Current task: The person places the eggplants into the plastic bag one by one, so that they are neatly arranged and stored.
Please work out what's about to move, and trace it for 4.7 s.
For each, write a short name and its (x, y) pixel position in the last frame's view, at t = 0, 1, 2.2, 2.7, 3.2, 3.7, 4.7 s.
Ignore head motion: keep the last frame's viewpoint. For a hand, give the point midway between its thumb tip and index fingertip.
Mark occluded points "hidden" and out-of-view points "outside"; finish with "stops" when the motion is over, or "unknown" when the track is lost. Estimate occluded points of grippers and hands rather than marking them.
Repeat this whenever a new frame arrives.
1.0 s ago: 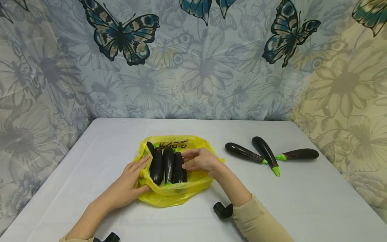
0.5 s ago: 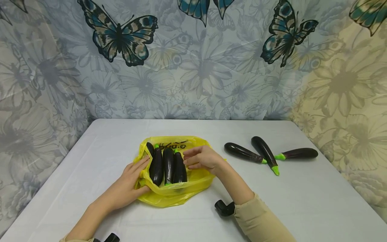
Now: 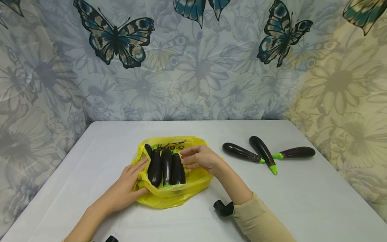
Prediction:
right hand: (186, 158) (188, 149) (206, 137) (243, 135) (248, 142) (246, 146) (246, 148)

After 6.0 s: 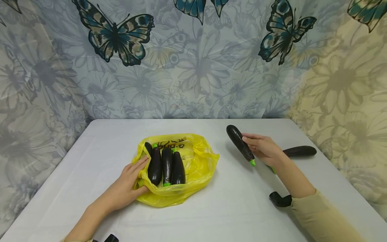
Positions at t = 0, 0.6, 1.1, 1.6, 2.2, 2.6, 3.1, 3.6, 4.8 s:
dark purple eggplant: (241, 144) (226, 143) (204, 148) (184, 149) (188, 158) (188, 160) (187, 161) (185, 162) (182, 161)
right hand: (248, 136) (235, 135) (212, 141) (192, 141) (192, 150) (190, 153) (193, 156) (192, 158) (192, 160)

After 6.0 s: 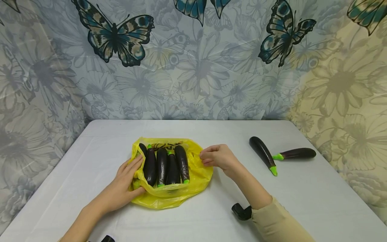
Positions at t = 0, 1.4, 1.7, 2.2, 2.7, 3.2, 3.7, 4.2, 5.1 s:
dark purple eggplant: (264, 154) (264, 154) (264, 154) (264, 154) (264, 154) (264, 154) (262, 154) (258, 155) (247, 158)
right hand: (205, 156) (262, 143) (274, 143) (280, 147) (279, 146) (277, 146) (273, 152) (268, 156) (262, 164)

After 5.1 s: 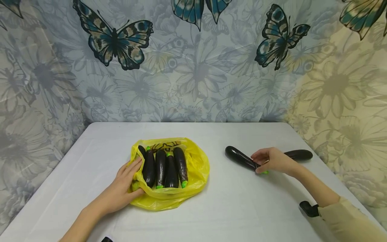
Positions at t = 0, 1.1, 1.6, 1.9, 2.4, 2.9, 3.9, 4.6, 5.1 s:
dark purple eggplant: (244, 159) (257, 155) (257, 155) (255, 154) (239, 151) (199, 162) (190, 167) stops
right hand: (259, 165) (273, 139) (263, 146) (259, 153) (246, 146) (204, 155) (197, 161) (198, 163) (198, 164)

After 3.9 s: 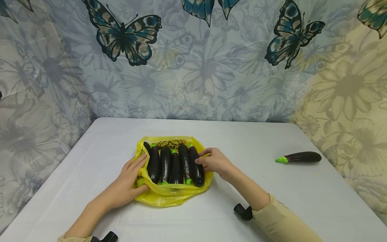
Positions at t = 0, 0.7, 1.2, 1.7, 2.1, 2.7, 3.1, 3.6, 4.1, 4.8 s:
right hand: (202, 160) (203, 162) (203, 163) (202, 164) (205, 159) (221, 152) (231, 150) (254, 150) (286, 148) (322, 150)

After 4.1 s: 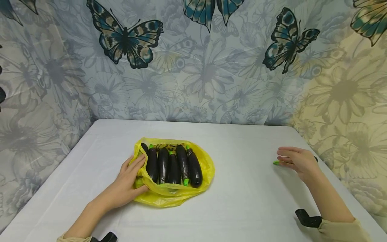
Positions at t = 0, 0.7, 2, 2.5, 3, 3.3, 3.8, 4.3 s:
dark purple eggplant: (293, 161) (293, 161) (297, 159) (295, 158) (282, 161) (279, 163) (282, 170) (283, 164)
right hand: (284, 150) (319, 153) (318, 156) (309, 148) (296, 150) (290, 152) (287, 156) (292, 150)

